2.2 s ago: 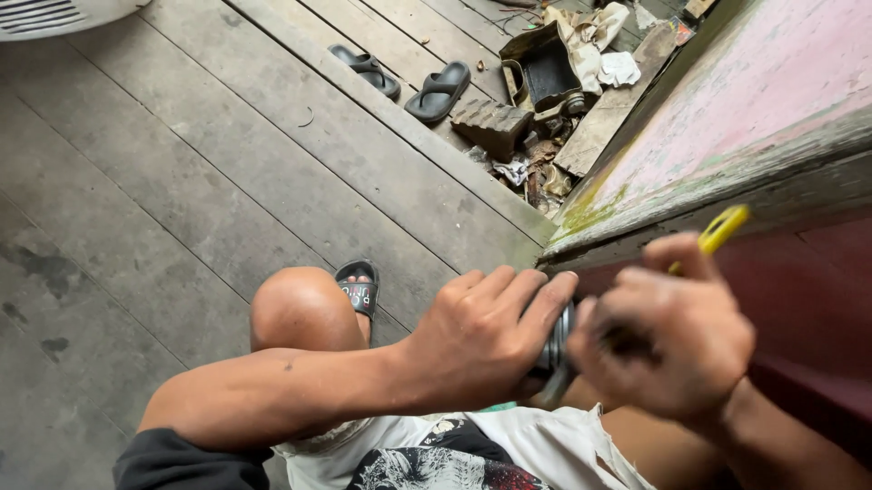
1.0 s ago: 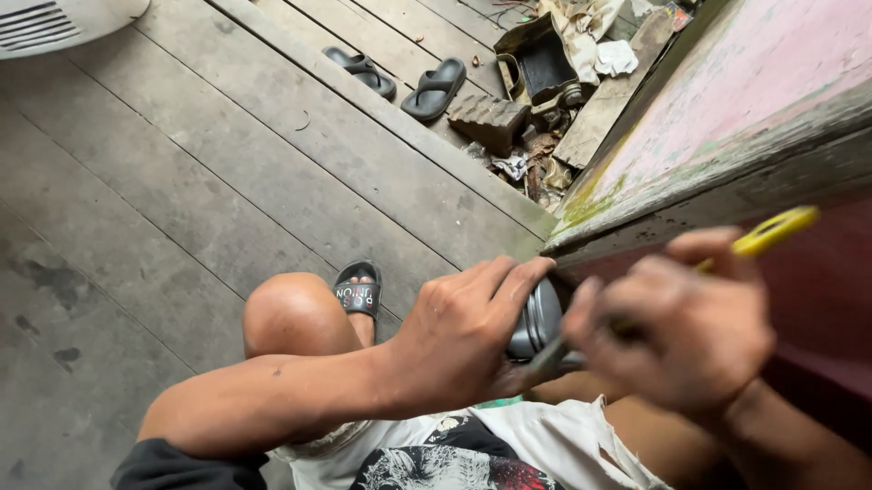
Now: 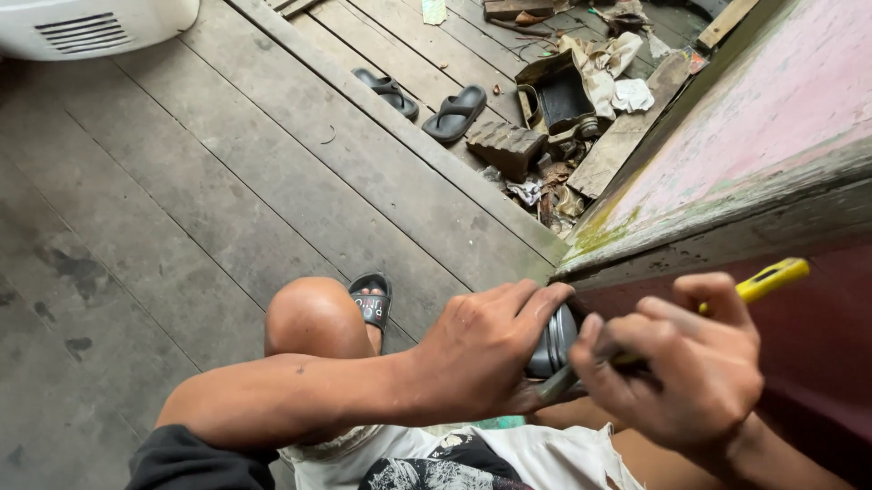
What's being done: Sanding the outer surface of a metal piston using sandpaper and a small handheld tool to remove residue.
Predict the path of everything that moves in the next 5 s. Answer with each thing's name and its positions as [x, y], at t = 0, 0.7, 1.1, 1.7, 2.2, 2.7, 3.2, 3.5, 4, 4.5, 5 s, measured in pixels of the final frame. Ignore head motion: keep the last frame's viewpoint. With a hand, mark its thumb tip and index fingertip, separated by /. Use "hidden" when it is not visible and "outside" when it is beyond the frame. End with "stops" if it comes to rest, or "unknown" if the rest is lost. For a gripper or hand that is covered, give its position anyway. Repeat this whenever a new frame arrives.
grey metal piston: [550, 343] [556, 348] [555, 347] [543, 352] [545, 354] [537, 351] [542, 348] [548, 349] [543, 351] [541, 352] [541, 360]
yellow-handled tool with sandpaper tip: [662, 335] [662, 350] [696, 313] [647, 336] [661, 321] [670, 309] [664, 321] [667, 315] [665, 315] [647, 337] [644, 333]
left hand: [571, 376]/[562, 285] [576, 368]/[569, 287] [578, 377]/[564, 285] [564, 385]/[553, 293] [573, 397]/[556, 313] [568, 396]/[551, 313] [568, 397]/[550, 309] [572, 399]/[556, 309] [568, 391]/[546, 314] [552, 390]/[547, 304] [559, 397]/[546, 317]
right hand: [606, 303]/[617, 326] [612, 311]/[610, 340] [625, 296]/[624, 325] [594, 298]/[596, 334] [594, 298]/[604, 320] [596, 290]/[606, 313] [613, 299]/[622, 320] [619, 286]/[629, 302] [617, 292]/[624, 306] [601, 297]/[617, 306] [586, 310]/[603, 310]

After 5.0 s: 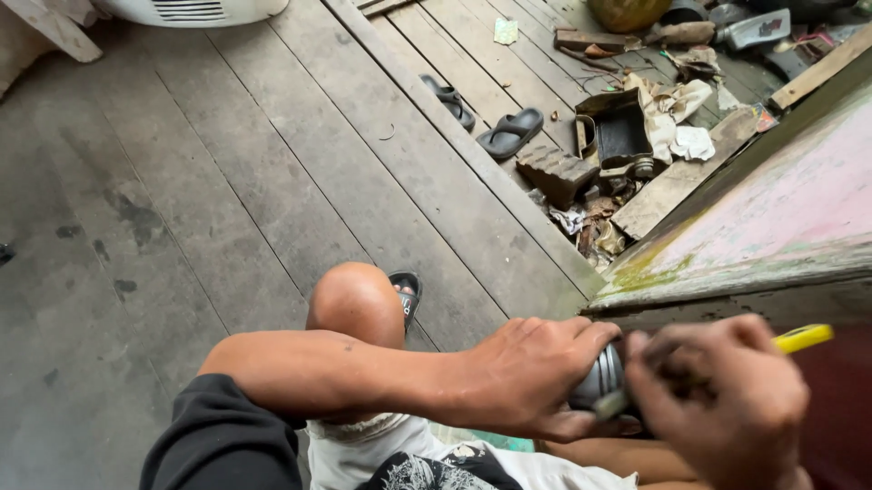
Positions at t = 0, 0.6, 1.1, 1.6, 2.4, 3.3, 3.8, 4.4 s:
grey metal piston: [597, 378] [595, 381] [595, 384] [596, 384] [591, 388] [595, 396] stops
yellow-handled tool with sandpaper tip: [708, 370] [700, 383] [701, 378] [721, 368] [737, 355] [720, 382] [737, 375] [736, 378]
left hand: [613, 418]/[605, 337] [601, 415]/[601, 344] [620, 427]/[597, 357] [607, 423]/[604, 345] [619, 437]/[598, 355] [614, 437]/[603, 360] [614, 444]/[597, 363] [616, 451]/[612, 358]
right hand: [646, 337]/[666, 340] [642, 341]/[653, 352] [640, 342]/[659, 340] [650, 334]/[669, 339] [665, 323]/[689, 324] [658, 352]/[682, 345] [670, 337]/[693, 340] [678, 335]/[699, 339]

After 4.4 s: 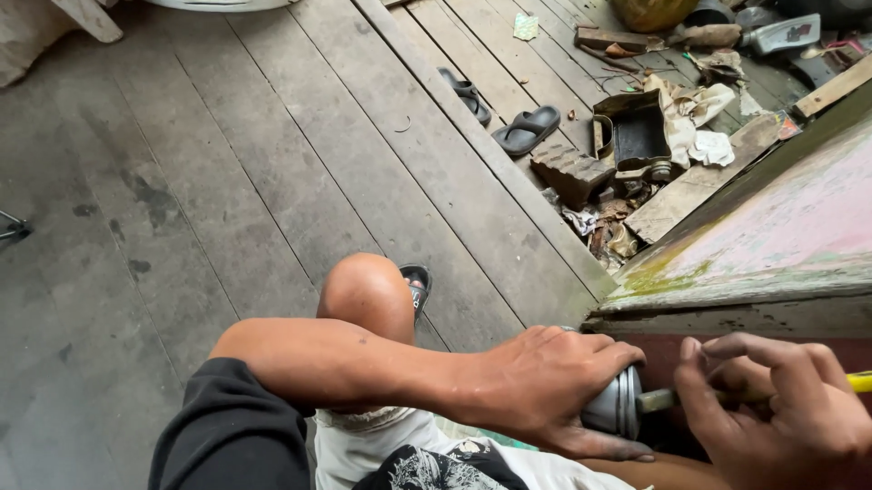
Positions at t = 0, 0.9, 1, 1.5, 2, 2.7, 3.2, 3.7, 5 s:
yellow-handled tool with sandpaper tip: [756, 392] [723, 415] [729, 413] [704, 418] [723, 410] [746, 393] [732, 404] [724, 419] [717, 422]
left hand: [633, 457]/[631, 364] [624, 451]/[624, 376] [616, 443]/[621, 375] [614, 435]/[621, 376] [628, 448]/[623, 373] [633, 457]/[626, 382] [627, 448]/[629, 376] [619, 448]/[630, 379] [628, 443]/[635, 379]
right hand: [698, 345]/[720, 350] [667, 371]/[684, 374] [659, 373]/[680, 373] [647, 378]/[662, 375] [668, 363]/[689, 363] [668, 357]/[691, 357] [659, 369]/[683, 364] [662, 373]/[683, 371] [656, 370]/[670, 371]

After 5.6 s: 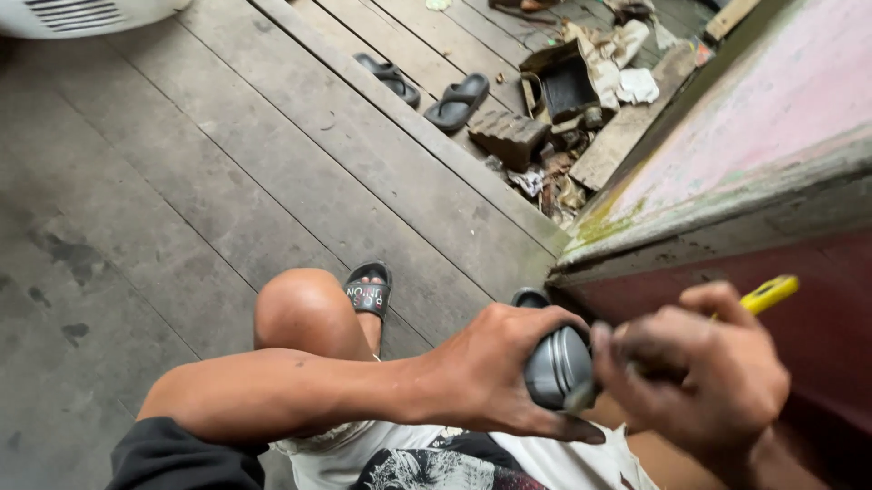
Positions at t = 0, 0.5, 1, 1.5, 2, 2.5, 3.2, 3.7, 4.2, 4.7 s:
grey metal piston: [556, 367] [559, 365] [556, 365] [553, 361] [555, 304] [545, 301] [559, 191] [503, 199] [501, 212] [490, 217]
yellow-handled tool with sandpaper tip: [674, 348] [682, 371] [681, 375] [678, 371] [735, 290] [713, 223] [686, 178] [657, 193] [645, 148] [592, 145]
left hand: [588, 432]/[584, 346] [567, 412]/[588, 340] [569, 411]/[588, 338] [572, 407]/[589, 334] [591, 358]/[587, 277] [559, 252]/[588, 267] [519, 138]/[584, 144] [473, 153]/[549, 139] [462, 161]/[544, 157] [452, 171]/[520, 149]
right hand: [604, 325]/[630, 331] [607, 344]/[621, 371] [611, 343]/[624, 368] [612, 339]/[625, 361] [703, 243]/[735, 242] [683, 176]/[713, 153] [654, 120]/[659, 124] [614, 154]/[639, 125] [607, 94]/[662, 50] [573, 87]/[612, 56]

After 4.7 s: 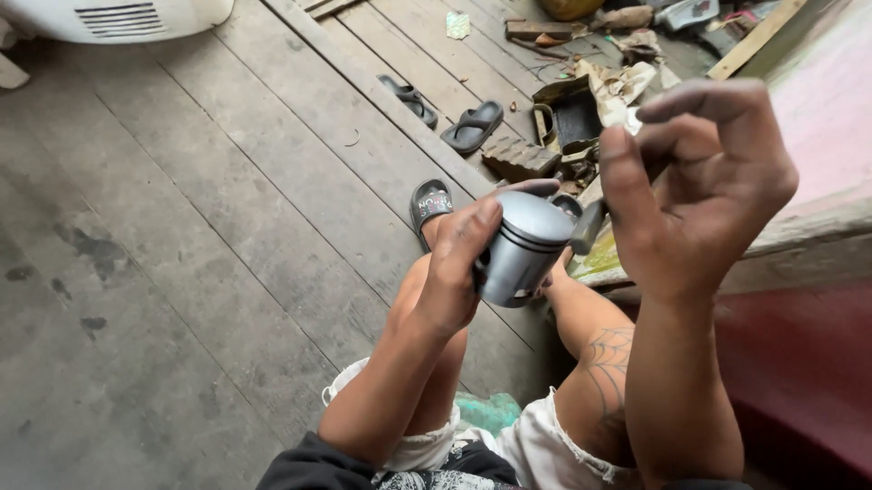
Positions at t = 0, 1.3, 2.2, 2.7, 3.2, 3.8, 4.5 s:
grey metal piston: [522, 249] [558, 262] [539, 270] [533, 276] [545, 274] [546, 274] [547, 252]
yellow-handled tool with sandpaper tip: [629, 191] [685, 174] [652, 214] [643, 207] [689, 192] [685, 197] [659, 207]
left hand: [490, 205]/[551, 183] [557, 239]/[590, 221] [546, 239]/[576, 234] [549, 249]/[577, 241] [549, 253]/[578, 241] [547, 246]/[576, 239] [539, 231]/[553, 207]
right hand: [614, 135]/[656, 111] [618, 165]/[630, 170] [600, 205]/[604, 219] [570, 209]/[580, 221] [610, 203]/[618, 222] [612, 199]/[625, 207] [599, 201]/[606, 207]

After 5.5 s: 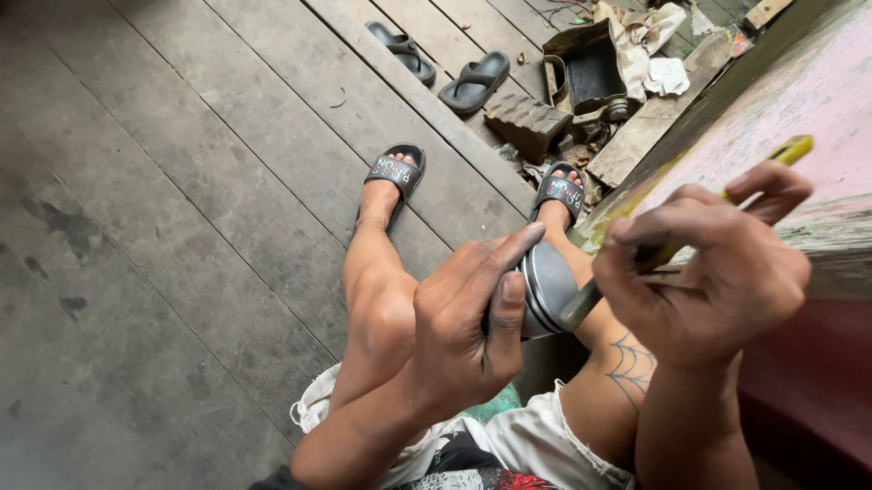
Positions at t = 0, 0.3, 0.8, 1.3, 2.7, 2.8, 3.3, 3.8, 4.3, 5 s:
yellow-handled tool with sandpaper tip: [677, 238] [699, 233] [671, 259] [652, 251] [685, 241] [653, 265] [676, 240] [652, 257] [730, 205] [689, 224]
left hand: [525, 277]/[537, 227] [528, 277]/[537, 228] [526, 272]/[535, 224] [523, 275]/[535, 230] [514, 270]/[531, 228] [513, 271]/[531, 229] [512, 268]/[532, 229] [515, 264]/[529, 223] [488, 237]/[542, 228] [534, 285]/[564, 217]
right hand: [612, 217]/[622, 229] [620, 216]/[632, 231] [600, 234]/[610, 260] [585, 226]/[605, 225] [609, 224]/[611, 236] [590, 239]/[591, 254] [602, 217]/[606, 237] [584, 243]/[586, 258] [697, 161]/[731, 152] [656, 180]/[710, 161]

